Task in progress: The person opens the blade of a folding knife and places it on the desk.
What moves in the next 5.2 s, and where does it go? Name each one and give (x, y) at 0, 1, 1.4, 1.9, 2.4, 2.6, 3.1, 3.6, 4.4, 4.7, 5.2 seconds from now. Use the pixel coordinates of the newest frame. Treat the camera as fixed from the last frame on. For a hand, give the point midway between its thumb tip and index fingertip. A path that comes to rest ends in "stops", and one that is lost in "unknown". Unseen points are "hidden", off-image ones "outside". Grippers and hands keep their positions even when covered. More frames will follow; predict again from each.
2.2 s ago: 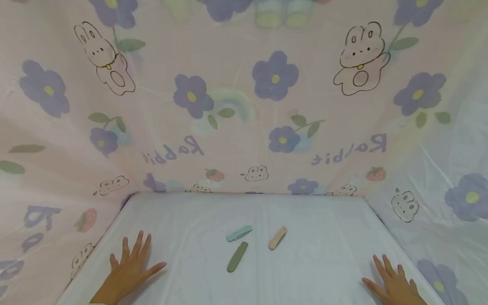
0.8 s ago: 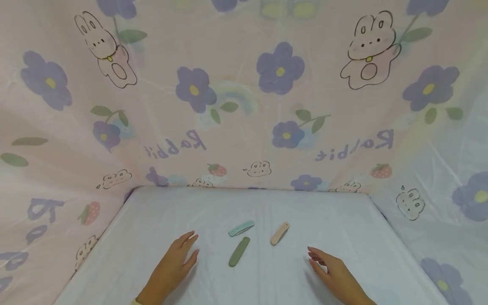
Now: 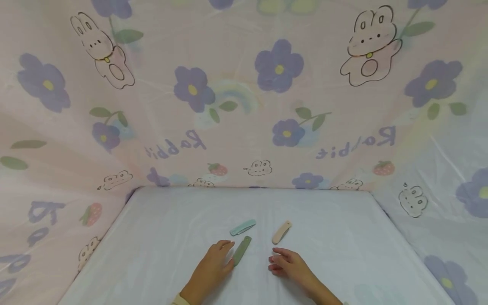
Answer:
olive green folding knife: (242, 250) (244, 249) (245, 250) (248, 248) (253, 246) (255, 247) (256, 249) (256, 252) (254, 253) (254, 254) (254, 257)
left hand: (236, 253) (245, 256) (245, 258) (249, 257) (254, 251) (255, 251) (256, 252) (255, 254) (252, 256) (252, 256) (251, 261)
right hand: (276, 256) (255, 250) (255, 251) (253, 252) (258, 251) (259, 253) (259, 255) (264, 260) (270, 260) (273, 259) (276, 261)

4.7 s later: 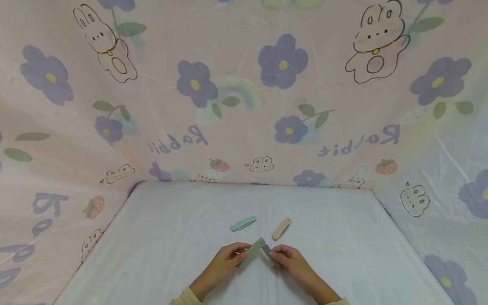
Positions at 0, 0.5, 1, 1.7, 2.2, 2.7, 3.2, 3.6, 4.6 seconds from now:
olive green folding knife: (254, 250) (254, 253) (255, 260) (258, 274) (259, 269) (260, 264) (260, 254) (259, 240) (256, 208)
left hand: (252, 252) (251, 256) (250, 263) (250, 273) (250, 267) (247, 260) (245, 252) (242, 238) (239, 206)
right hand: (273, 255) (276, 257) (278, 262) (278, 272) (280, 270) (284, 265) (288, 256) (288, 243) (284, 210)

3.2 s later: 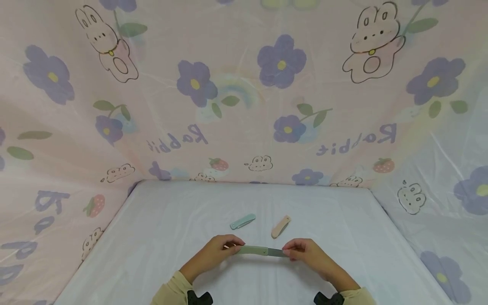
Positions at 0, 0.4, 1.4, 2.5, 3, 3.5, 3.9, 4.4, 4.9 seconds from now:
olive green folding knife: (259, 251) (258, 237) (256, 207) stops
left hand: (244, 250) (241, 236) (239, 204) (237, 201) (236, 202) (235, 202) (235, 205) (231, 207) (236, 211)
right hand: (286, 253) (287, 240) (283, 208) (281, 208) (281, 209) (280, 209) (282, 209) (284, 207) (264, 215)

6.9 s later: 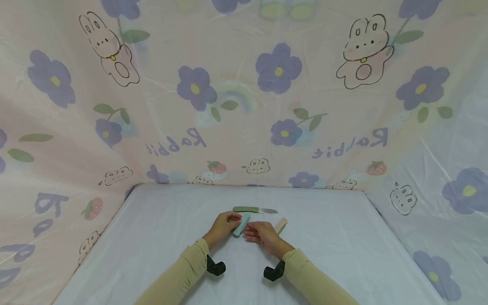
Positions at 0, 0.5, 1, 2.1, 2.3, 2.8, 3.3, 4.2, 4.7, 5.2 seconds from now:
light blue folding knife: (242, 225) (245, 223) (249, 225) (249, 255) (249, 255) (249, 256) (251, 257) (250, 261) (250, 262) (247, 260)
left hand: (243, 221) (246, 220) (250, 221) (251, 250) (251, 251) (251, 251) (253, 252) (254, 255) (254, 253) (248, 248)
right hand: (250, 226) (251, 225) (253, 226) (254, 252) (254, 253) (254, 253) (257, 253) (257, 251) (259, 252) (262, 249)

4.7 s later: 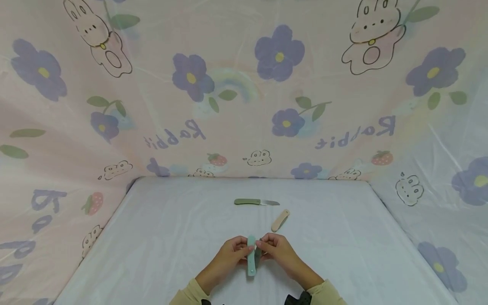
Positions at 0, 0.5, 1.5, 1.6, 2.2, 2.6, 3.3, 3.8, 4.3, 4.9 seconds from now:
light blue folding knife: (252, 256) (248, 254) (246, 245) (246, 245) (246, 239) (246, 236) (246, 233) (247, 231) (248, 231) (250, 228)
left hand: (256, 247) (250, 242) (242, 235) (241, 235) (236, 231) (235, 230) stops
right hand: (260, 246) (263, 243) (271, 237) (271, 237) (273, 235) (274, 234) (273, 235) (273, 235) (274, 236) (277, 231)

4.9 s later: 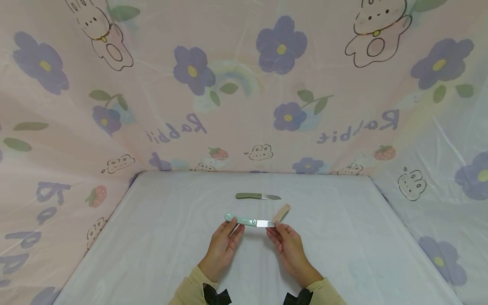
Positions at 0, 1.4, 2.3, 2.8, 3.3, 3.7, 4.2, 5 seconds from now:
light blue folding knife: (251, 222) (256, 203) stops
left hand: (236, 221) (244, 204) (245, 205) (245, 205) (245, 205) (246, 207) (258, 202) (279, 210)
right hand: (278, 225) (281, 205) (280, 204) (279, 205) (279, 205) (280, 204) (294, 201) (297, 216)

